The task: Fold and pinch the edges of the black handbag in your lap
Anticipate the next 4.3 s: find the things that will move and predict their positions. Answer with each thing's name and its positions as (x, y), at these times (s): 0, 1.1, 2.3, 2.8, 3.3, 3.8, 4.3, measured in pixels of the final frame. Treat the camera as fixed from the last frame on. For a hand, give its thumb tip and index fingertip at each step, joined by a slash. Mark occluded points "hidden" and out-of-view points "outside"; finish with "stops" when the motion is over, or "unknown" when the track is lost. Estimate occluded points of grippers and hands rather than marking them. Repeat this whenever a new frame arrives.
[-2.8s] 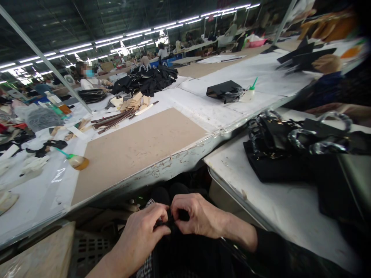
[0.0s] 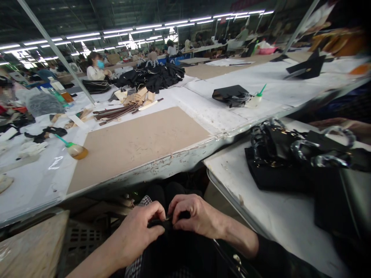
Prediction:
black handbag: (180, 251) (191, 259) (190, 262) (190, 264) (187, 264) (182, 258) (182, 256)
left hand: (160, 230)/(163, 225) (171, 232)/(175, 241) (172, 232)/(181, 244) (170, 233)/(177, 246) (167, 234)/(169, 234) (168, 235)/(168, 233) (172, 229)/(164, 233)
right hand: (174, 230)/(174, 228) (182, 238)/(182, 233) (182, 239)/(178, 231) (180, 240)/(177, 236) (180, 235)/(180, 233) (179, 226)/(180, 225) (179, 227)/(180, 224)

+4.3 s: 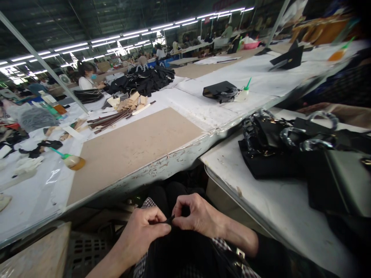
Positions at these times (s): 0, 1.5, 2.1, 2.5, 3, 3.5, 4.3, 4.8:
black handbag: (181, 251) (186, 241) (189, 241) (192, 245) (188, 246) (190, 251) (183, 255) outside
left hand: (170, 227)/(163, 231) (174, 220)/(171, 225) (170, 212)/(174, 219) (166, 215)/(172, 219) (175, 224)/(175, 223) (168, 224)/(168, 234) (152, 206)/(151, 212) outside/(147, 270)
right hand: (177, 224)/(178, 220) (183, 214)/(174, 214) (184, 214)/(174, 211) (186, 216)/(174, 213) (184, 228)/(176, 218) (182, 223)/(188, 230) (212, 234)/(207, 238) outside

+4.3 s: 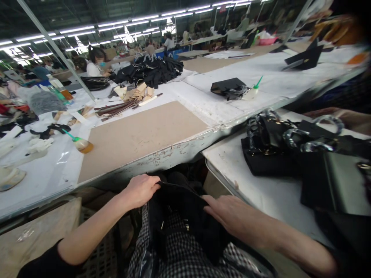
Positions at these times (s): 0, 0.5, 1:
black handbag: (185, 224) (193, 242) (190, 238)
left hand: (159, 185)/(158, 191) (150, 240)/(153, 235) (143, 245)/(159, 227)
right hand: (212, 210)/(207, 214) (236, 263)/(226, 249) (241, 244)/(232, 249)

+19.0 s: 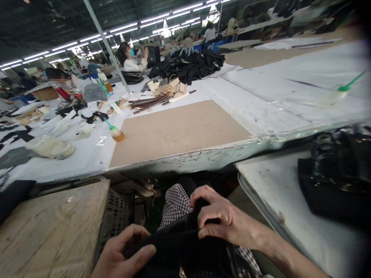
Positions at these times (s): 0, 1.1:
black handbag: (183, 251) (198, 268)
right hand: (198, 237)/(204, 234) (184, 235)/(189, 233)

